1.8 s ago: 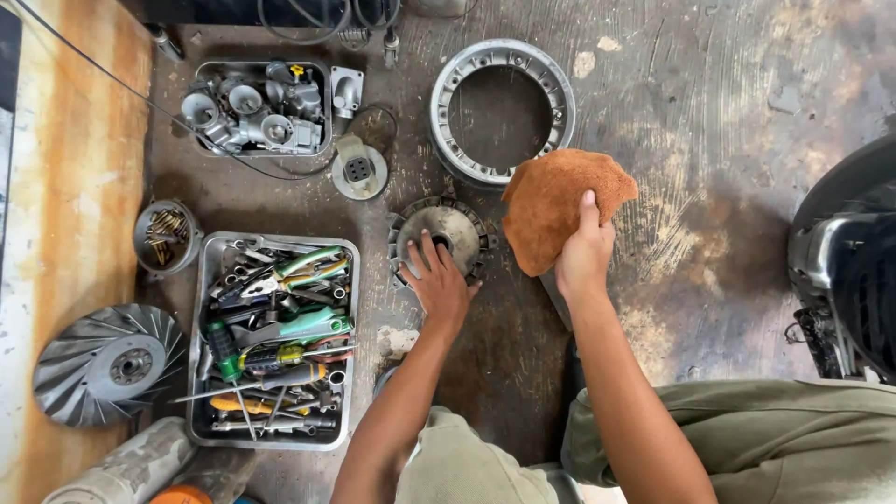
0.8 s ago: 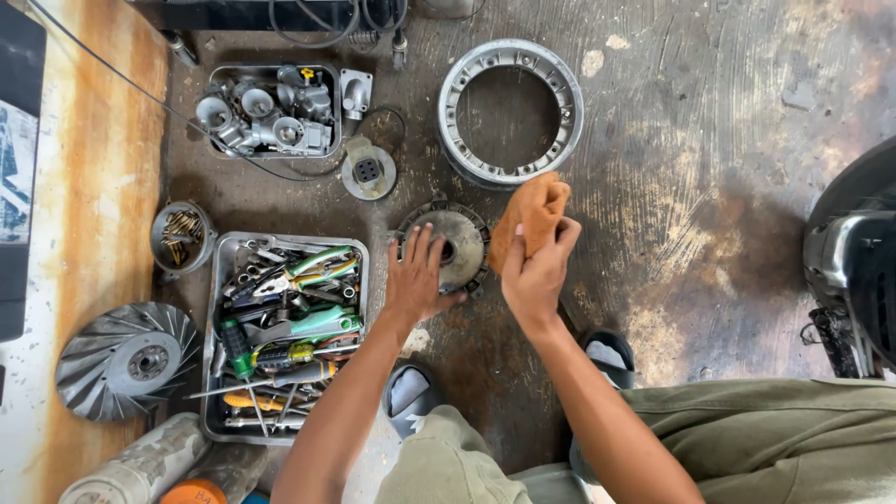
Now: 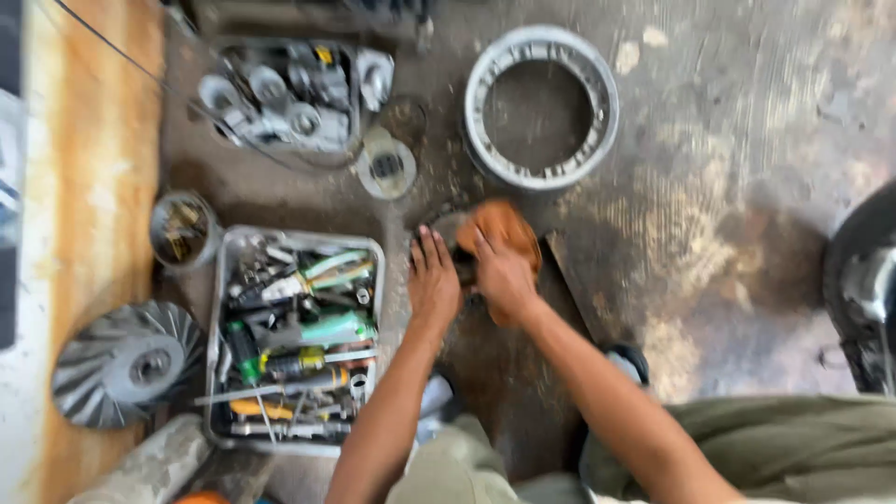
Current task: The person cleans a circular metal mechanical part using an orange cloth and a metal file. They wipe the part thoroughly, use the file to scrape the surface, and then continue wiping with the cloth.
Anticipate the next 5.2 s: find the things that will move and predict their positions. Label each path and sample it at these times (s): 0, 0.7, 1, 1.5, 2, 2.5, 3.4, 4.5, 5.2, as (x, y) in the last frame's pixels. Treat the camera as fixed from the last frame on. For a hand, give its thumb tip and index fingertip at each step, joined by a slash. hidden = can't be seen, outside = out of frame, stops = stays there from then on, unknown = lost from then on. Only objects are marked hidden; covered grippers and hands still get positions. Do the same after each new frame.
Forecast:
orange cloth: (504, 238) (502, 242) (501, 238) (490, 231) (485, 245) (502, 243) (502, 240) (489, 294) (471, 245)
left hand: (447, 266)/(436, 233) (460, 289)/(433, 241) (447, 279)/(430, 241) (451, 281)/(432, 241) (466, 294)/(429, 240) (467, 291)/(430, 238) (439, 295)/(430, 235) (436, 287)/(432, 238) (403, 279)/(396, 270)
right hand: (476, 274)/(478, 228) (470, 255)/(468, 234) (468, 249)/(465, 228) (453, 227)/(461, 216) (472, 203)/(467, 197) (475, 250)/(474, 225) (471, 243)/(474, 228) (460, 299)/(449, 278) (463, 276)/(454, 249)

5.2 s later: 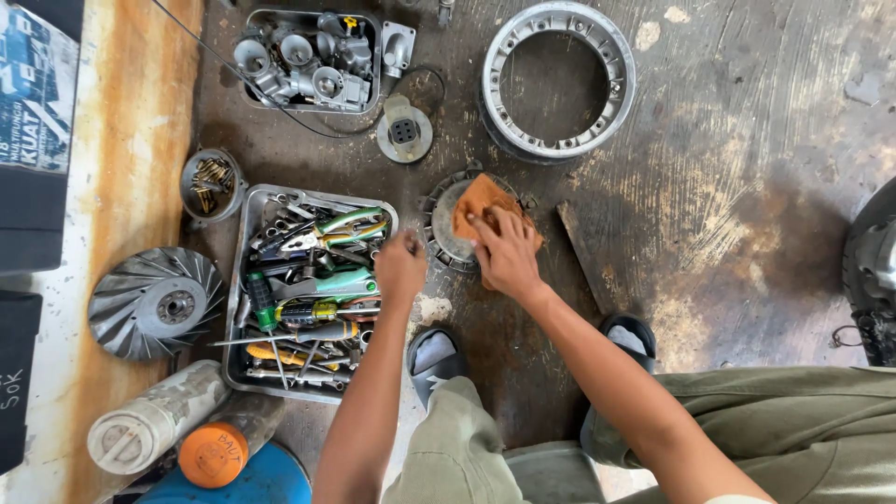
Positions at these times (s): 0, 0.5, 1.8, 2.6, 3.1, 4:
round finned metal hub: (462, 224) (448, 241) stops
left hand: (419, 244)/(413, 235) (450, 282)/(436, 257) (413, 260)/(420, 224) (410, 241)/(417, 223) (411, 229)/(418, 227) (411, 224)/(407, 209)
right hand: (479, 242)/(472, 215) (451, 230)/(439, 203) (451, 216)/(442, 192) stops

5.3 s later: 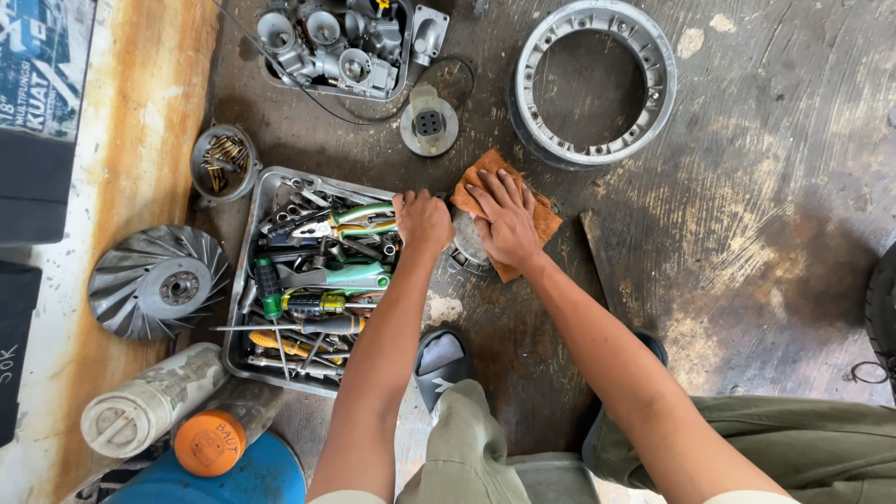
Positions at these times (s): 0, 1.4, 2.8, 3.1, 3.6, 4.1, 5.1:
round finned metal hub: (473, 235) (486, 202) (486, 202) (480, 211) (481, 217) (494, 223) (481, 258)
orange cloth: (504, 209) (277, 242) (331, 240) stops
yellow and black screwdriver: (329, 302) (329, 302) (430, 260) (524, 233) (544, 244) (559, 255) (518, 247)
left hand: (437, 220)/(433, 220) (256, 313)/(236, 313) (421, 250)/(413, 244) (449, 233)/(424, 238) (457, 218)/(427, 228) (455, 202)/(451, 200) (485, 244)/(461, 205)
right hand: (477, 219)/(469, 192) (273, 263)/(258, 246) (417, 237)/(413, 237) (522, 206)/(512, 195) (544, 218)/(537, 200) (559, 237)/(554, 209) (521, 260)/(514, 232)

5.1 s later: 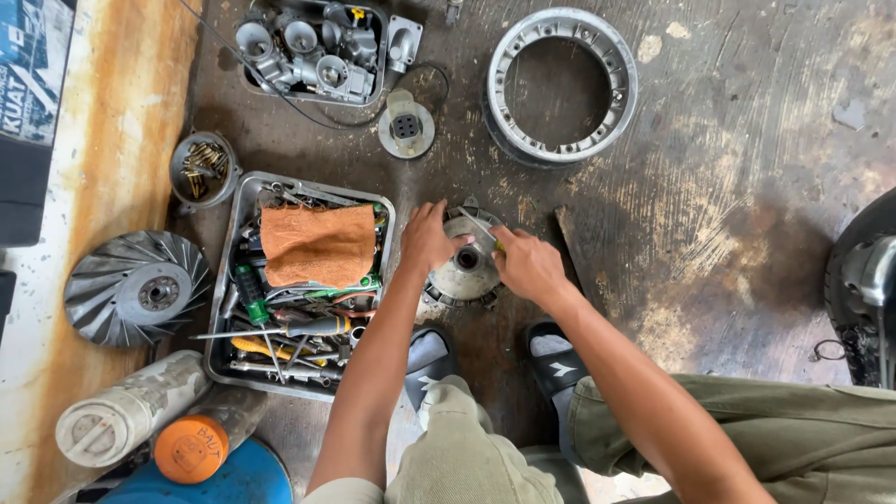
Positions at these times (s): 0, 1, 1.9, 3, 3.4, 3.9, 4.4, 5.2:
round finned metal hub: (463, 259) (465, 260) (466, 259) (468, 256) (469, 258) (469, 258) (467, 257) (486, 224)
yellow and black screwdriver: (498, 245) (486, 227) (487, 224) (522, 219) (531, 228) (537, 242) (562, 254) (562, 254)
left hand: (466, 245)/(441, 207) (476, 229)/(438, 218) (473, 228)/(436, 218) (466, 225)/(442, 205) (441, 236)/(423, 218) (432, 259)/(413, 243) (437, 261)/(409, 244) (439, 219)/(413, 216)
right hand: (501, 256)/(493, 231) (498, 242)/(486, 224) (495, 237)/(486, 225) (517, 236)/(517, 210) (525, 243)/(530, 219) (550, 260)/(551, 246) (501, 267)/(519, 265) (497, 227)/(542, 225)

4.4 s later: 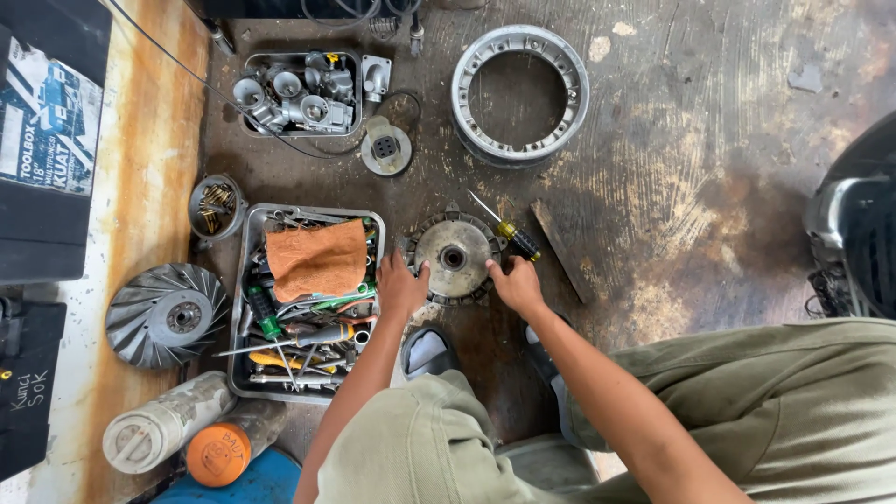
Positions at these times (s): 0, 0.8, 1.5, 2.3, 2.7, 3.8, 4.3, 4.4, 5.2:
round finned metal hub: (452, 258) (452, 218) (560, 205) (593, 196) (592, 202) (438, 197) (462, 176) (471, 171) (456, 189)
flat dark metal file: (561, 252) (561, 252) (561, 252) (561, 252) (561, 252) (536, 218) (553, 152) (557, 123) (506, 185)
left hand: (425, 265)/(399, 254) (409, 219)/(391, 223) (447, 244)/(418, 205) (458, 242)/(437, 183) (455, 244)/(444, 200) (450, 208)/(404, 201) (466, 176)/(421, 167) (470, 174)/(424, 162) (414, 204)/(385, 188)
right hand: (488, 264)/(508, 262) (465, 222)/(513, 217) (588, 219)/(670, 143) (607, 233)/(694, 159) (589, 228)/(689, 161) (551, 261)/(569, 225) (566, 212)/(577, 172) (581, 196)/(588, 148) (584, 293)/(575, 242)

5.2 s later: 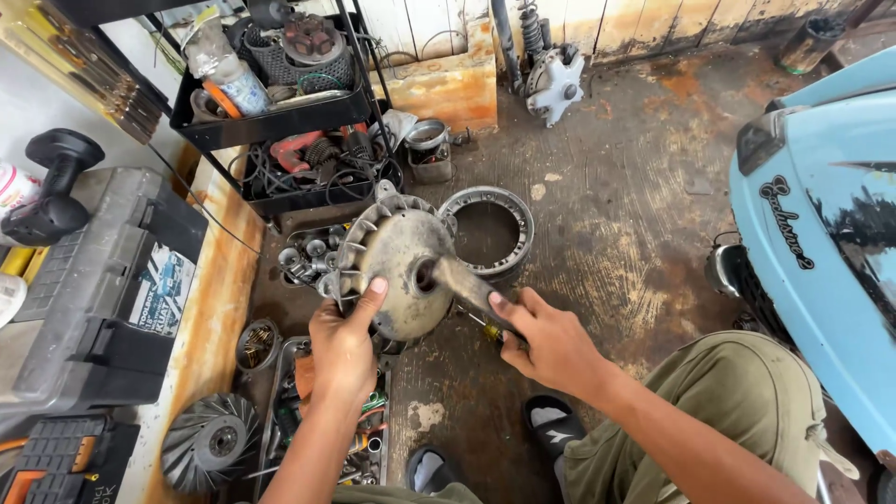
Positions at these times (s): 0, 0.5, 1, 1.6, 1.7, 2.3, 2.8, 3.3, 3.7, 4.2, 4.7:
round finned metal hub: (400, 269) (395, 271) (410, 272) (407, 265) (405, 262) (393, 264) (390, 262) (390, 271) stops
flat dark metal file: (475, 294) (465, 300) (520, 249) (497, 297) (490, 305) (462, 313) (510, 276) (466, 295) (459, 314) (462, 291) (463, 282)
left hand: (381, 282)/(368, 282) (397, 290)/(380, 285) (382, 294)/(376, 295) (395, 305)/(383, 295) (398, 305)/(386, 291) (394, 297)/(385, 290) (393, 293)/(381, 297) (392, 291)/(383, 295) (382, 291)/(373, 294) stops
right hand: (509, 334)/(491, 298) (498, 342)/(481, 316) (531, 294)/(531, 256) (514, 335)/(511, 288) (510, 349)/(506, 309) (481, 352)/(474, 324) (516, 318)/(522, 285) (487, 335)/(479, 312) (482, 349)/(476, 325) (493, 319)/(484, 307) (501, 304)/(489, 293)

